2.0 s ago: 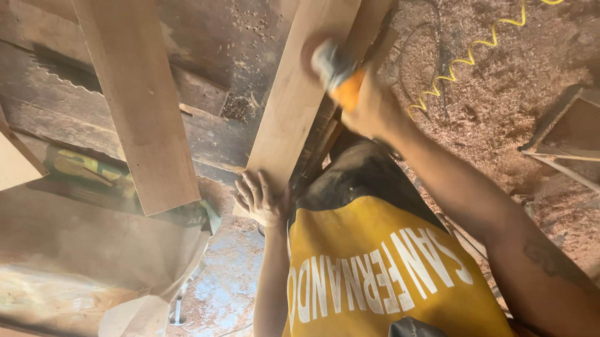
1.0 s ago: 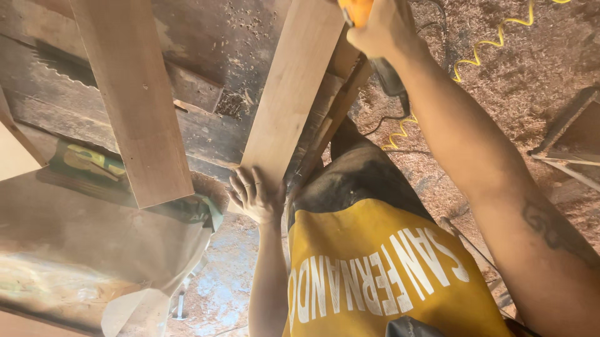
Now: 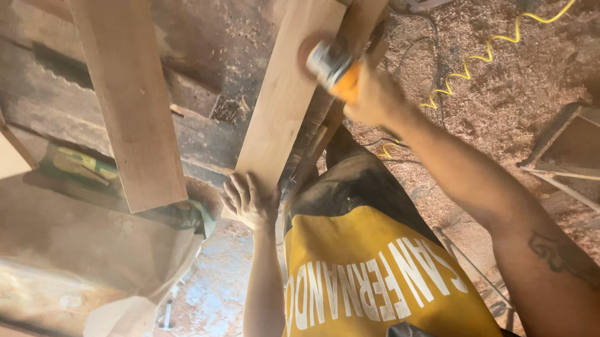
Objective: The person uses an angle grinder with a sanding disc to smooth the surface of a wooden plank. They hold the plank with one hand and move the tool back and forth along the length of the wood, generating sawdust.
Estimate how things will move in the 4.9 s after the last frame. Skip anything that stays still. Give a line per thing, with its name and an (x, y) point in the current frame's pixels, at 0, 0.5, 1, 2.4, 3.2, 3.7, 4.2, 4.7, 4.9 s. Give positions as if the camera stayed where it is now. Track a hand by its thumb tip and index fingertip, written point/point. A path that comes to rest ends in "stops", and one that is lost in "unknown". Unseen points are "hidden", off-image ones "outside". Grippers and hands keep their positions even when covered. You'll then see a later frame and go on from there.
orange angle grinder: (348, 82) (344, 94) (296, 149) (284, 179) (396, 24) (470, 16) (416, 124) (320, 153) (330, 150)
light wooden plank: (286, 94) (279, 88) (246, 93) (287, 81) (317, 76) (331, 92) (345, 64) (338, 58) (332, 57)
left hand: (276, 181)/(247, 171) (274, 176)/(251, 159) (239, 211)/(259, 216) (177, 171)/(225, 151) (262, 181)/(242, 161) (283, 195)/(273, 189) (275, 147)/(269, 143) (285, 124)/(279, 114) (282, 131)/(275, 120)
right hand: (354, 105)/(365, 63) (340, 114)/(354, 70) (319, 157)/(296, 122) (293, 191)/(289, 165) (385, 50)/(409, 1) (440, 31)/outside (394, 142)/(404, 105) (324, 172)/(319, 125) (331, 168)/(328, 123)

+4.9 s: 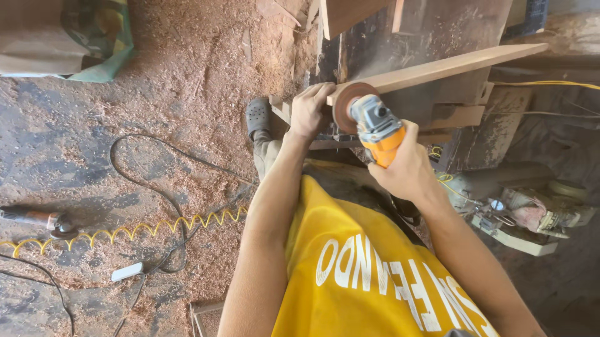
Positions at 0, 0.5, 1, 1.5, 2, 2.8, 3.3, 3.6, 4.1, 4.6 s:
orange angle grinder: (385, 143) (489, 116) (557, 72) (530, 79) (387, 126) (533, 89) (574, 65) (451, 104) (379, 122) (470, 98)
light wooden plank: (436, 70) (443, 72) (439, 66) (433, 67) (441, 49) (452, 55) (441, 62) (405, 64) (450, 37) (425, 53)
left hand: (329, 101)/(335, 86) (330, 105)/(337, 95) (328, 110)/(340, 100) (329, 110)/(342, 100) (314, 97)/(327, 81) (331, 107)/(337, 97) (320, 120)/(329, 110) (306, 114)/(313, 103) (321, 87)/(330, 71) (325, 97)/(331, 86)
right hand: (374, 160)/(402, 120) (465, 131)/(506, 107) (536, 81)/(596, 53) (513, 91)/(568, 63) (376, 143)/(407, 104) (509, 105)/(561, 73) (545, 74)/outside (435, 120)/(475, 86) (370, 140)/(399, 99) (455, 115)/(494, 80)

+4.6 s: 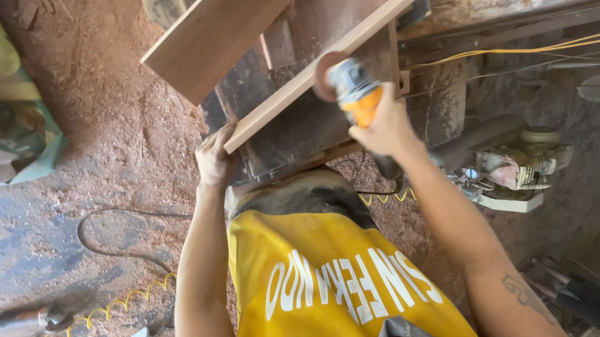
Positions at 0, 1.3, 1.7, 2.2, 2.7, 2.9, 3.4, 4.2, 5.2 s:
orange angle grinder: (363, 107) (267, 198) (342, 153) (445, 67) (391, 104) (303, 119) (217, 144) (401, 25) (373, 140)
light wooden plank: (311, 77) (309, 89) (316, 93) (317, 97) (299, 50) (289, 34) (283, 35) (266, 60) (243, 113)
left hand: (233, 136)/(234, 127) (217, 151)/(219, 134) (218, 147)/(223, 134) (221, 161)/(224, 149) (209, 118)/(208, 109) (208, 101)/(197, 95) (195, 109)/(190, 99) (172, 140)/(167, 135) (153, 203)/(117, 173)
right hand: (355, 125)/(378, 86) (271, 215)/(274, 169) (336, 171)/(353, 131) (430, 83)/(469, 51) (368, 120)/(409, 81) (289, 134)/(313, 91) (220, 158)/(219, 110) (380, 38)/outside (355, 145)/(383, 124)

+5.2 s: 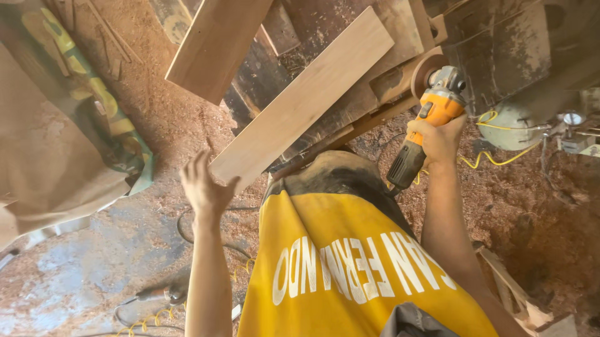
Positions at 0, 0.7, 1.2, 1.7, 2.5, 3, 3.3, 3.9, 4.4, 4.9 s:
orange angle grinder: (434, 114) (432, 102) (320, 77) (327, 77) outside outside (378, 34) (309, 84) outside (440, 9)
light wooden plank: (305, 98) (342, 39) (364, 1) outside (365, 18) (364, 13) outside outside (359, 13) (350, 9)
left hand: (233, 179)/(208, 153) (255, 100)/(254, 94) (278, 66)/(276, 57) (278, 69)/(280, 56) (287, 87)/(287, 77) (281, 89)/(283, 79) (278, 79)/(279, 65) (276, 75)/(273, 59) (277, 86)/(278, 75) (266, 85)/(263, 75)
right hand: (414, 121)/(445, 97) (408, 114)/(447, 88) (318, 100)/(326, 42) (326, 97)/(329, 44) outside (441, 10)/outside (368, 57)/(390, 0) (313, 100)/(313, 47) (462, 1)/outside (421, 35)/outside

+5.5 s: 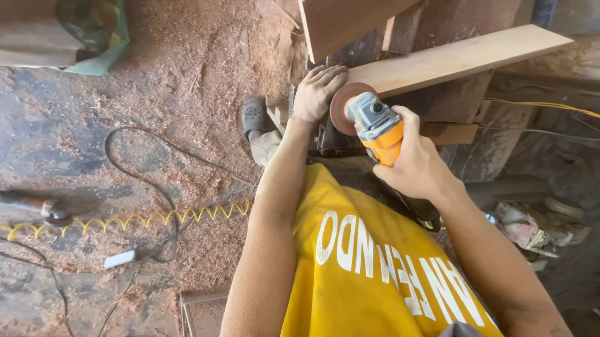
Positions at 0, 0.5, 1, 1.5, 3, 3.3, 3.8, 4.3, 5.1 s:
orange angle grinder: (385, 142) (504, 107) outside (512, 96) (599, 12) (569, 37) (492, 92) (486, 96) (503, 67)
light wooden plank: (450, 61) (541, 40) outside outside outside outside hidden outside hidden
darker brown wooden plank: (354, 19) (354, 19) (354, 19) (354, 19) (354, 19) (354, 19) (354, 19) (354, 19) outside
left hand: (338, 87)/(346, 73) (337, 86)/(347, 74) (352, 90)/(361, 81) (361, 51)/(350, 38) (289, 56)/(281, 54) (282, 59)/(272, 51) outside outside (293, 3)/outside
right hand: (382, 163)/(402, 105) (485, 127)/(531, 81) outside (479, 109)/(559, 69) (569, 21)/outside (550, 40)/outside (483, 83)/(519, 82) (478, 84)/(517, 83) (494, 55)/(536, 52)

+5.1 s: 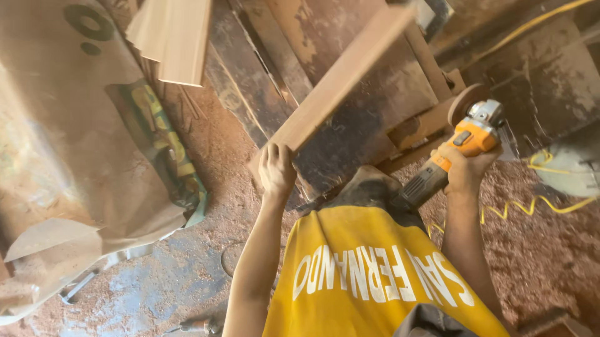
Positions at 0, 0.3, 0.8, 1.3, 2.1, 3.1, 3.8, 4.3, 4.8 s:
orange angle grinder: (461, 148) (461, 158) (459, 188) (452, 183) (459, 185) (466, 203) (449, 202) (433, 197) (382, 178)
darker brown wooden plank: (333, 89) (355, 147) (381, 141) (341, 136) (333, 146) (331, 144) (340, 146) (345, 152) (360, 146)
left hand: (287, 151)/(286, 151) (306, 191)/(300, 182) (305, 179)/(301, 172) (279, 177)/(251, 151) (267, 174)/(255, 171) (292, 210)/(286, 195) (289, 193)/(271, 187) (271, 167)/(261, 166) (293, 161)/(270, 163)
right hand: (446, 143)/(489, 129) (448, 156)/(490, 141) (444, 190)/(487, 180) (439, 186)/(471, 171) (445, 185)/(486, 171) (455, 209)/(465, 190) (430, 210)/(444, 188) (416, 209)/(425, 191) (367, 190)/(382, 172)

